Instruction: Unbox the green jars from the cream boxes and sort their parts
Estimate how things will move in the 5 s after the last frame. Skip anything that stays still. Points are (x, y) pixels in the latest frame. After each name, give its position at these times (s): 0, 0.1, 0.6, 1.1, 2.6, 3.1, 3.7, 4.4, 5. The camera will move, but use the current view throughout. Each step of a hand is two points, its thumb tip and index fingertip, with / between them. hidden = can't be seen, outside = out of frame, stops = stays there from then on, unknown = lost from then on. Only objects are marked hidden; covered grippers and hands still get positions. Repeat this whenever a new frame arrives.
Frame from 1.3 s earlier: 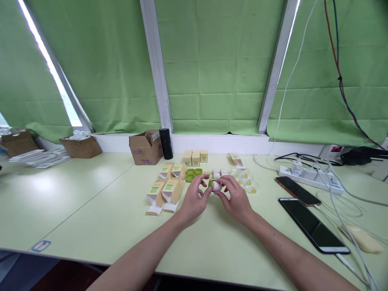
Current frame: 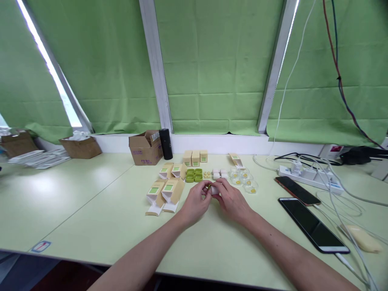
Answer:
green outer jar shell: (208, 188) (208, 188) (208, 188) (209, 189) (209, 187) (208, 187) (210, 187) (208, 180) (204, 178)
white inner jar: (214, 190) (214, 190) (214, 189) (213, 188) (213, 189) (213, 188) (216, 187) (226, 176) (226, 175)
left hand: (211, 191)/(216, 186) (211, 191)/(216, 186) (210, 190)/(215, 187) (211, 196)/(214, 181) (210, 190)/(215, 182) (208, 190)/(215, 184) (212, 188)/(215, 182) (207, 185)/(205, 175) (204, 182)/(201, 173)
right hand: (217, 193)/(211, 185) (216, 192)/(210, 185) (216, 192)/(210, 185) (222, 193)/(208, 189) (218, 191)/(210, 184) (218, 191)/(209, 182) (218, 190)/(213, 181) (230, 174)/(224, 175) (224, 181)/(225, 169)

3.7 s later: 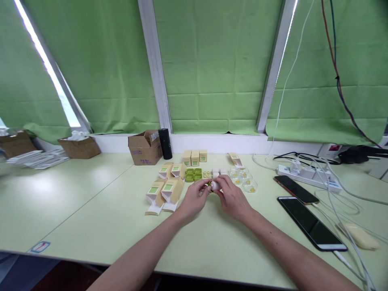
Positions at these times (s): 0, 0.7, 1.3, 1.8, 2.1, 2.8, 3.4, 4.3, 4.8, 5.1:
green outer jar shell: (210, 186) (207, 180) (204, 178) (204, 177) (205, 178) (206, 178) (211, 181) (218, 186) stops
white inner jar: (215, 186) (225, 175) (226, 174) (228, 179) (226, 181) (226, 181) hidden hidden hidden hidden
left hand: (211, 187)/(215, 181) (207, 184)/(204, 175) (204, 181)/(201, 172) (203, 182)/(201, 173) (204, 182)/(201, 173) (205, 183)/(202, 174) (212, 185)/(210, 179) (213, 186)/(210, 179) (210, 189)/(211, 182) (210, 190)/(211, 186)
right hand: (217, 189)/(212, 181) (230, 174)/(223, 175) (223, 180)/(224, 169) (233, 182)/(226, 178) (233, 184)/(225, 183) (232, 184)/(225, 183) (215, 190)/(215, 176) (217, 192)/(220, 180) (217, 194)/(218, 182) (217, 194)/(216, 182)

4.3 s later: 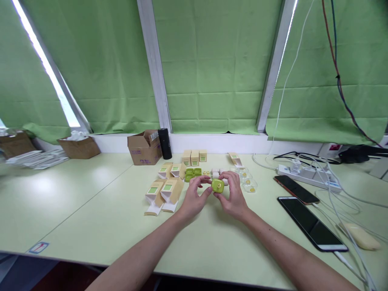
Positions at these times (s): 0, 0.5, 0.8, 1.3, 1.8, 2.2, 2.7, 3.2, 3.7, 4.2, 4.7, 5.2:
small yellow ring: (218, 186) (211, 186) (210, 186) (209, 188) (209, 190) (211, 188) (213, 186) hidden hidden hidden hidden hidden
left hand: (212, 187)/(210, 179) (210, 189)/(211, 182) (210, 190)/(211, 186) (209, 188)/(211, 188) (208, 188)/(210, 189) (209, 188)/(208, 178) (211, 192)/(210, 178) (212, 192)/(212, 180) (211, 195)/(217, 184) (211, 194)/(217, 183) (210, 193)/(215, 182) (210, 193)/(214, 182)
right hand: (217, 192)/(219, 180) (217, 194)/(217, 182) (216, 194)/(216, 182) (215, 195)/(215, 184) (214, 196)/(213, 185) (217, 193)/(212, 181) (217, 192)/(212, 178) (219, 192)/(212, 183) (220, 190)/(212, 190) stops

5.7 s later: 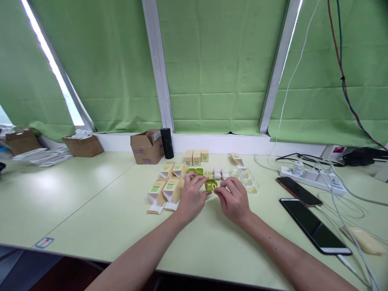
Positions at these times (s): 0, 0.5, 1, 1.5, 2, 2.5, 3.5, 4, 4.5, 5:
green outer jar shell: (210, 185) (197, 173) (196, 174) (198, 173) (197, 174) (198, 174) (199, 184) stops
small yellow ring: (215, 187) (214, 182) (209, 179) stops
left hand: (208, 190)/(211, 178) (198, 178)/(193, 167) (197, 178)/(193, 169) (197, 173)/(194, 173) (194, 175)/(196, 178) (197, 175)/(195, 179) (191, 189)/(196, 193) (191, 188)/(196, 192) (195, 185)/(198, 184) (197, 172)/(200, 167)
right hand: (219, 189)/(216, 192) (217, 181)/(215, 185) (212, 179)/(210, 181) (213, 184)/(212, 186) (213, 196)/(212, 199) (213, 202)/(210, 204) stops

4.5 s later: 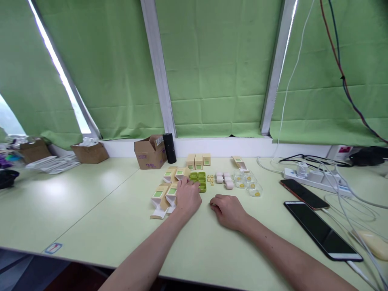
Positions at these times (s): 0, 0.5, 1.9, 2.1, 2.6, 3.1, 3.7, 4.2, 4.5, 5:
cream box with green label: (207, 160) (207, 160) (207, 160) (210, 161) (215, 154) (218, 198) stops
left hand: (198, 189)/(201, 188) (200, 176)/(202, 171) (207, 166)/(210, 157) (208, 166)/(211, 158) (212, 157)/(214, 150) (213, 201)/(217, 194) (207, 201)/(212, 187) (205, 201)/(210, 187) (211, 202)/(212, 183) (218, 205)/(215, 188)
right hand: (216, 206)/(212, 208) (216, 207)/(213, 208) (214, 207)/(210, 202) (214, 207)/(211, 203) (220, 199)/(219, 200) (229, 185)/(228, 187) (228, 203)/(222, 193) (230, 194)/(226, 186) (233, 190)/(229, 185) (232, 189)/(227, 184)

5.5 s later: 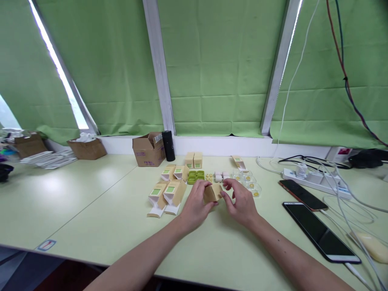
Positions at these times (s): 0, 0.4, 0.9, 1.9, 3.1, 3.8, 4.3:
left hand: (216, 202)/(212, 187) (212, 199)/(214, 188) (211, 198)/(215, 189) (208, 200)/(211, 186) (215, 204)/(217, 189) (215, 203)/(214, 182) (212, 202)/(212, 182)
right hand: (224, 192)/(223, 184) (220, 198)/(220, 184) (220, 197)/(220, 184) (227, 191)/(223, 181) (231, 188)/(225, 184) (228, 192)/(221, 187) (225, 195)/(219, 191)

